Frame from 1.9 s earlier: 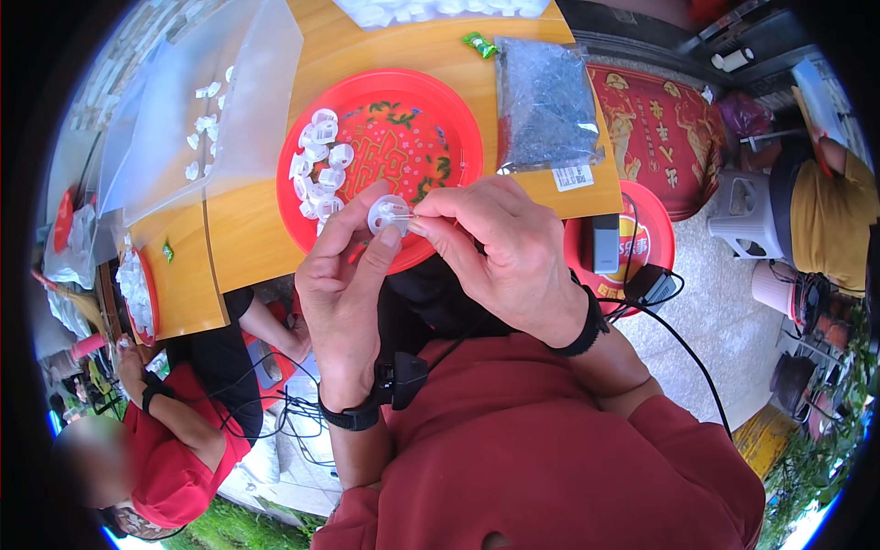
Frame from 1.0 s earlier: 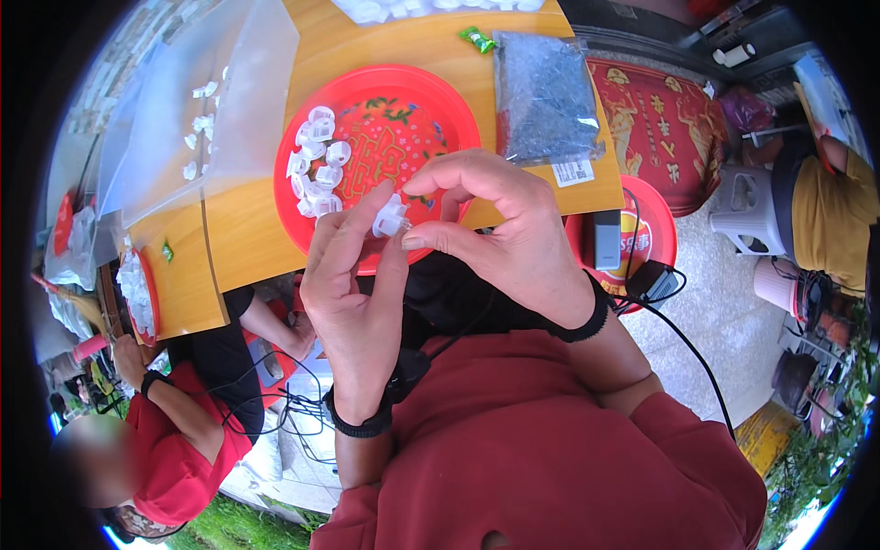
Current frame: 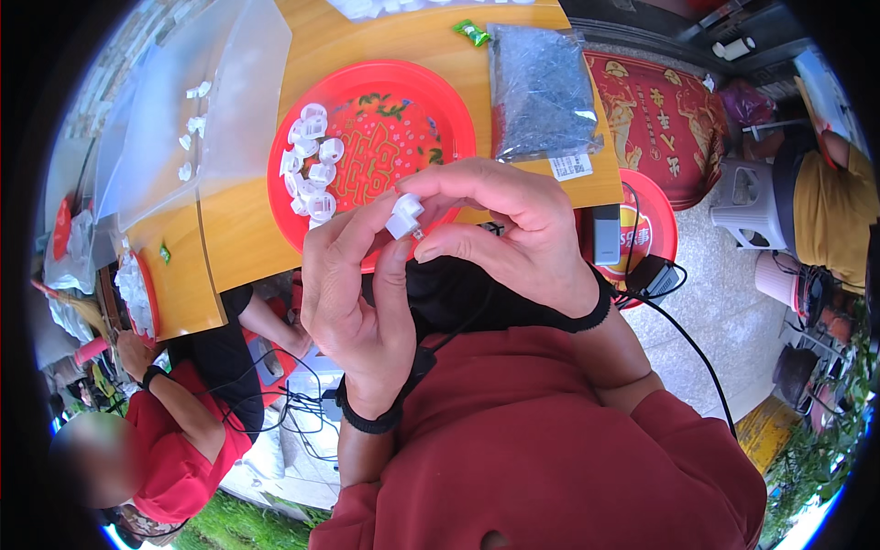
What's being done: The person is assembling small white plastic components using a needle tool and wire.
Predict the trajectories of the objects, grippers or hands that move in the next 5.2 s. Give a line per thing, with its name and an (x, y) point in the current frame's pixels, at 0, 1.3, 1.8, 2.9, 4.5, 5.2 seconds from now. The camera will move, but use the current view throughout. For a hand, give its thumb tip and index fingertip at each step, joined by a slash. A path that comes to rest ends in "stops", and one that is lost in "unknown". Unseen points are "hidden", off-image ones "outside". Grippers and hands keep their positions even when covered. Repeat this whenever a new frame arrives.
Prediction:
small white plastic cap: hidden hidden hidden (354, 195) (352, 218) (364, 207)
left hand: (405, 239)/(386, 202) (294, 188)/(267, 156) (326, 150)/(318, 128) (355, 193)/(346, 176) (363, 224)/(353, 188) (370, 215)/(359, 182)
right hand: (423, 246)/(407, 188) (456, 194)/(459, 151) (465, 156)/(466, 148) (440, 109)/(443, 113) (392, 182)/(400, 176) (401, 194)/(394, 183)

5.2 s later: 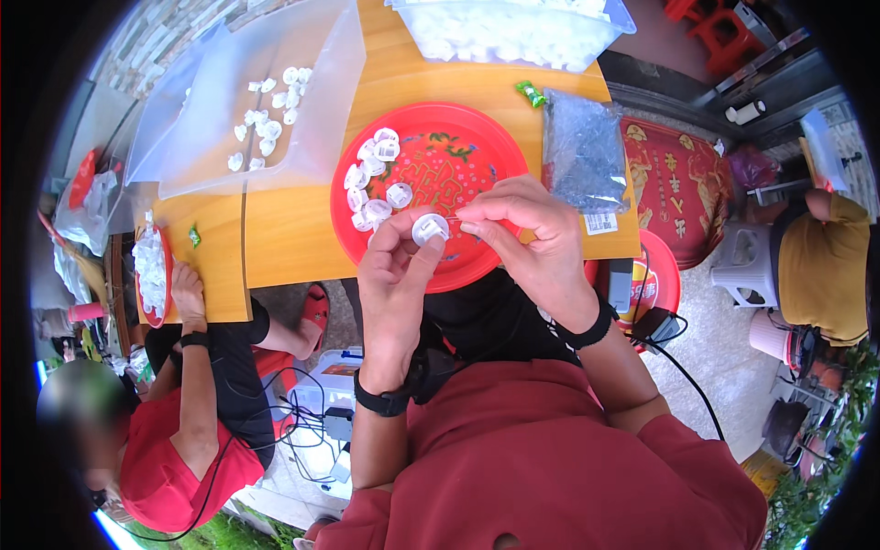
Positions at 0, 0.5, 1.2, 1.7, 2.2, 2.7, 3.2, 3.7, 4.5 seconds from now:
small white plastic cap: (430, 231) (438, 231) (436, 230) (440, 232) (437, 228) (460, 235) (467, 241) (464, 239) hidden
left hand: (436, 239)/(428, 209) (440, 243)/(426, 215) (445, 246)/(425, 219) (450, 247)/(430, 221) (444, 243)/(429, 218) (457, 252)/(448, 226) (462, 258)/(453, 231) (456, 253)/(454, 229) (293, 212)/(267, 195)
right hand: (470, 226)/(468, 215) (485, 231)/(482, 223) (470, 243)/(491, 218) (471, 240)/(489, 217) (470, 234)/(489, 216) (474, 257)/(472, 213) (482, 265)/(477, 223) (478, 260)/(472, 218) (504, 268)/(502, 260)

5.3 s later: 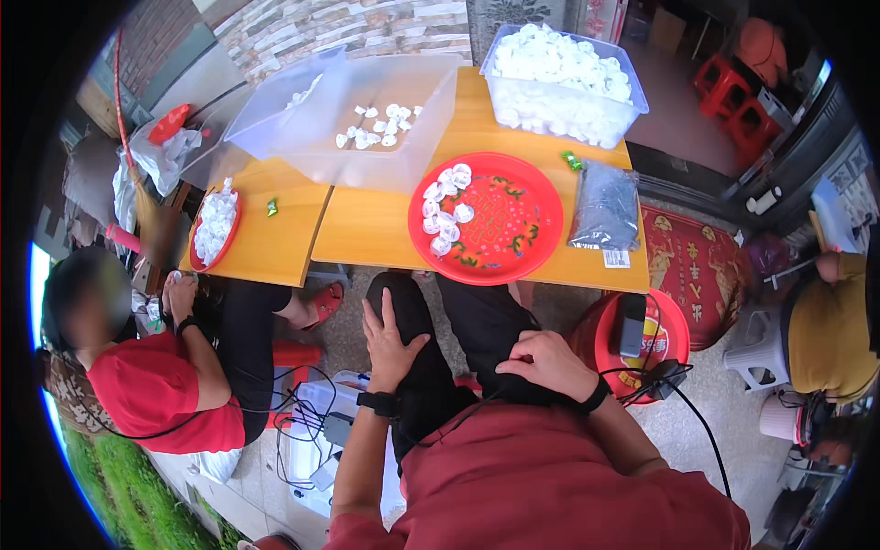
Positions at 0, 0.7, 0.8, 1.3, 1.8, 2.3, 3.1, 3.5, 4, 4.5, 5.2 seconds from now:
left hand: (425, 338)/(382, 289) (415, 341)/(412, 318) (410, 342)/(405, 320) (403, 347)/(396, 325) (440, 320)/(419, 285) (428, 311)/(441, 308) (464, 320)/(466, 318) (459, 323)/(459, 322) (406, 229)/(410, 229) (448, 198)/(449, 197) (453, 224)/(452, 211)
right hand: (505, 368)/(512, 361) outside outside outside outside (485, 418)/(478, 396) (502, 320)/(505, 318) (544, 347)/(547, 343) (557, 301)/(560, 298) (484, 224)/(484, 213) (498, 210)/(498, 208)

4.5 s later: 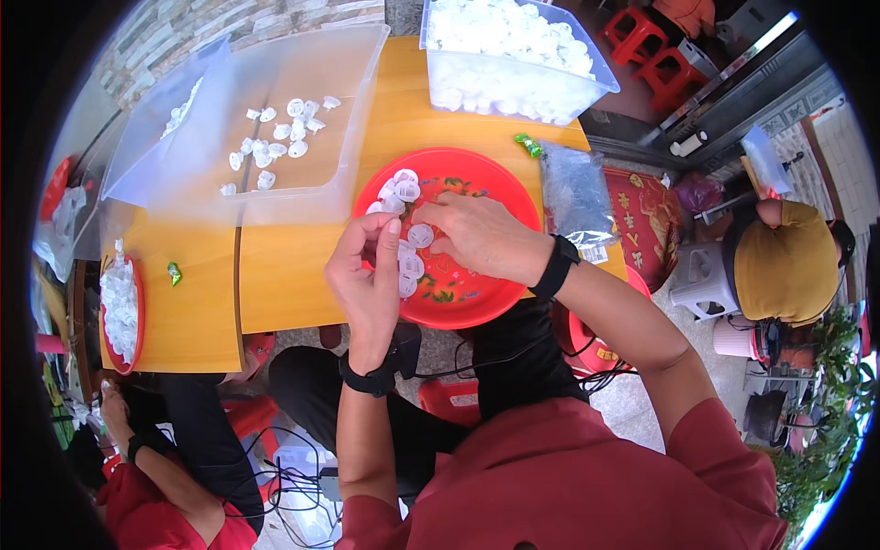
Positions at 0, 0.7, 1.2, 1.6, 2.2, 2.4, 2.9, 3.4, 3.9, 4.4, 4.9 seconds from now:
small white plastic cap: (421, 235) (416, 260) (428, 264) (432, 266) (432, 265) (430, 265) (433, 269) (434, 263) (440, 295) (445, 328) (428, 357)
left hand: (392, 225)/(392, 223) (410, 261)/(404, 245) (420, 261)/(426, 251) (426, 262)/(431, 254) (426, 261)/(431, 253) (423, 260)/(429, 253) (428, 264)/(434, 255) (428, 259)/(435, 246) (461, 266)/(461, 253) (437, 302)/(443, 287) (414, 343)/(418, 334)
right hand: (437, 242)/(432, 228) (462, 231)/(457, 226) (517, 210)/(524, 210) (516, 221)/(528, 223) (527, 213)/(533, 212) (521, 206)/(525, 210) (527, 200)/(525, 196) (508, 212)/(518, 206) (510, 225)/(517, 222) (446, 305)/(457, 294) (431, 349)/(436, 345)

